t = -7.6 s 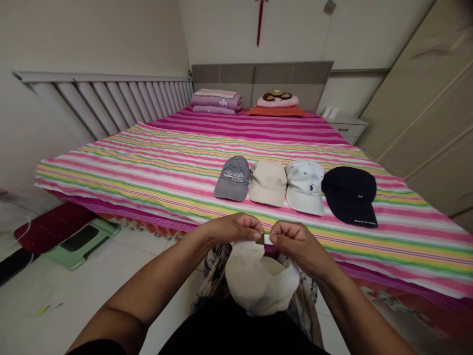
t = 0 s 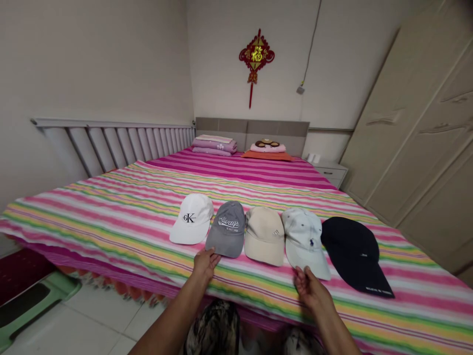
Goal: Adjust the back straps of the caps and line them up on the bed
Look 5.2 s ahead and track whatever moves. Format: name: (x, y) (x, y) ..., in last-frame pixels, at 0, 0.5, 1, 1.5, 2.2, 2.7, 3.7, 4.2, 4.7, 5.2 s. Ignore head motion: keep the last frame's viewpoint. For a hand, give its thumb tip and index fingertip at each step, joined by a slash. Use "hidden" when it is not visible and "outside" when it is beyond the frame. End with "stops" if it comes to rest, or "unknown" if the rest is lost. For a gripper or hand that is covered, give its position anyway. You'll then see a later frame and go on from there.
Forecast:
right hand: (303, 268)/(305, 269) (297, 274)/(299, 274) (275, 260)/(276, 261) (273, 271)/(273, 270) (374, 294)/(372, 296) (363, 283)/(360, 281) (243, 250)/(239, 251) (245, 254)/(242, 255) (265, 255)/(260, 257) (264, 256)/(262, 261)

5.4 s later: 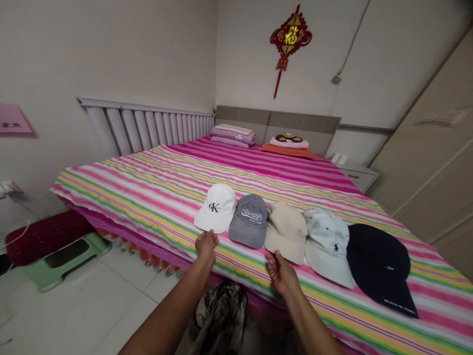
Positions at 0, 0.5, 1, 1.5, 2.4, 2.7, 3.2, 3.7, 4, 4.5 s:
left hand: (214, 230)/(212, 232) (216, 228)/(213, 229) (217, 228)/(215, 228) (215, 238)/(215, 236) (234, 240)/(234, 241) (238, 239)/(237, 241) (240, 241)/(239, 244) (218, 228)/(214, 226) (219, 228)/(215, 225) (223, 245)/(221, 244)
right hand: (274, 250)/(273, 253) (259, 242)/(255, 243) (259, 245)/(256, 246) (298, 265)/(299, 270) (318, 273)/(320, 277) (292, 258)/(291, 260) (297, 264)/(298, 265) (296, 276)/(299, 277) stops

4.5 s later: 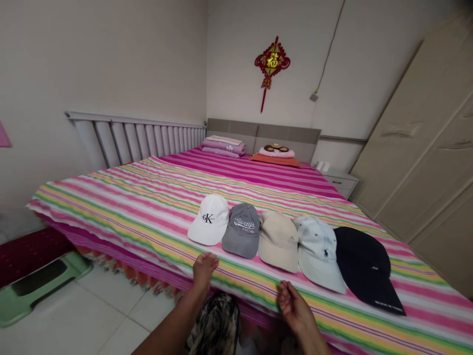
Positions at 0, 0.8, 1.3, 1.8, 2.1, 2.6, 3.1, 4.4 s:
white CK cap: (209, 219) (209, 219) (209, 219) (209, 219) (209, 219) (209, 219) (209, 219) (267, 295)
left hand: (214, 255)/(211, 254) (244, 327)/(246, 329) (224, 271)/(218, 243) (233, 291)/(232, 262) (242, 351)/(238, 349) outside (252, 350)/(239, 353) (228, 307)/(237, 302)
right hand: (283, 282)/(285, 283) (257, 310)/(258, 320) (325, 313)/(378, 299) (309, 342)/(309, 322) (301, 310)/(308, 327) (383, 309)/(389, 312) (377, 296)/(377, 293) (311, 292)/(290, 274)

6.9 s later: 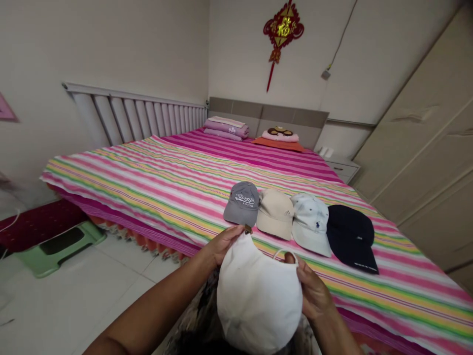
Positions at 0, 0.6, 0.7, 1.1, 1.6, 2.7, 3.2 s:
white CK cap: (259, 296) (242, 246) (227, 225) (204, 184) (204, 194) stops
gray cap with white lettering: (242, 203) (242, 203) (242, 203) (242, 203) (239, 195) (282, 314) (273, 314)
left hand: (243, 228)/(247, 232) (210, 273)/(216, 260) (201, 254)/(205, 240) (192, 208)/(193, 203) (191, 214)/(191, 216) (245, 267)/(266, 254) (265, 264)/(264, 259)
right hand: (296, 271)/(292, 269) (285, 226)/(279, 222) (276, 227)/(269, 224) (255, 225)/(255, 228) (246, 219)/(251, 220) (288, 263)/(282, 256) (275, 261)/(270, 255)

